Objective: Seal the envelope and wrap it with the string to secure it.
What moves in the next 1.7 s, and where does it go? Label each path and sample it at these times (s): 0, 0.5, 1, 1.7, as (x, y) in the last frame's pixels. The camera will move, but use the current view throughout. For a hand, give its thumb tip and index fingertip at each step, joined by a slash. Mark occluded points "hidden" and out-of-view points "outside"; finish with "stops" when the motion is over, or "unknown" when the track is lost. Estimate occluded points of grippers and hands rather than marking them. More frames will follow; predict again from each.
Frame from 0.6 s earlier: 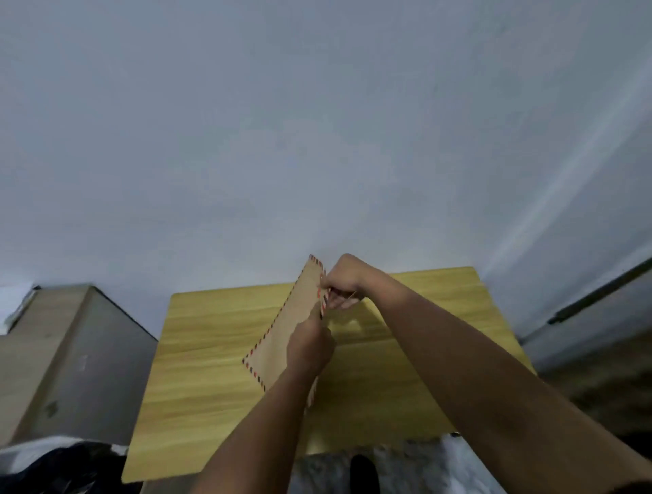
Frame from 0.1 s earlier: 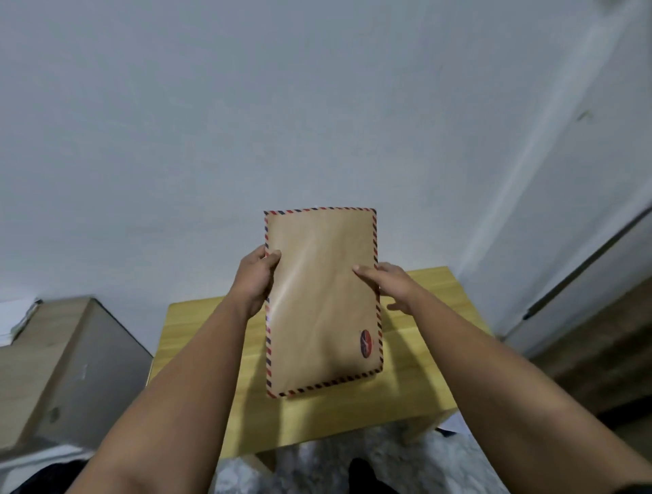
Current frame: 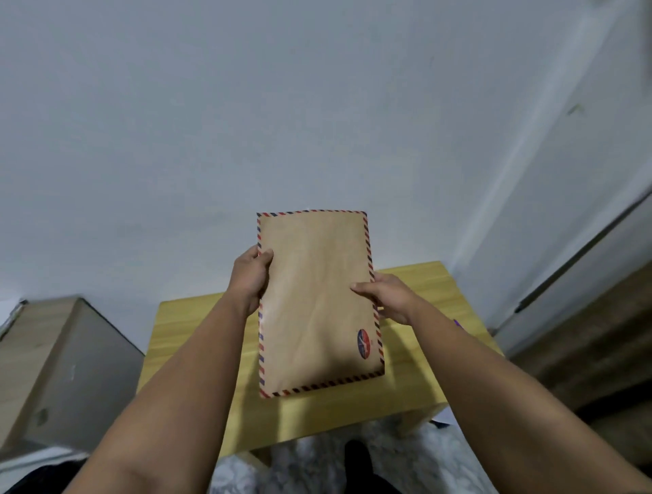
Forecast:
brown airmail envelope with striped border: (318, 300) (342, 320) (337, 338) (332, 335)
left hand: (272, 253)/(281, 254) (306, 324)/(300, 324) (322, 346)/(298, 336) (325, 327)/(307, 306)
right hand: (351, 286)/(353, 285) (372, 306)/(370, 298) (347, 332)/(359, 312) (329, 330)/(340, 306)

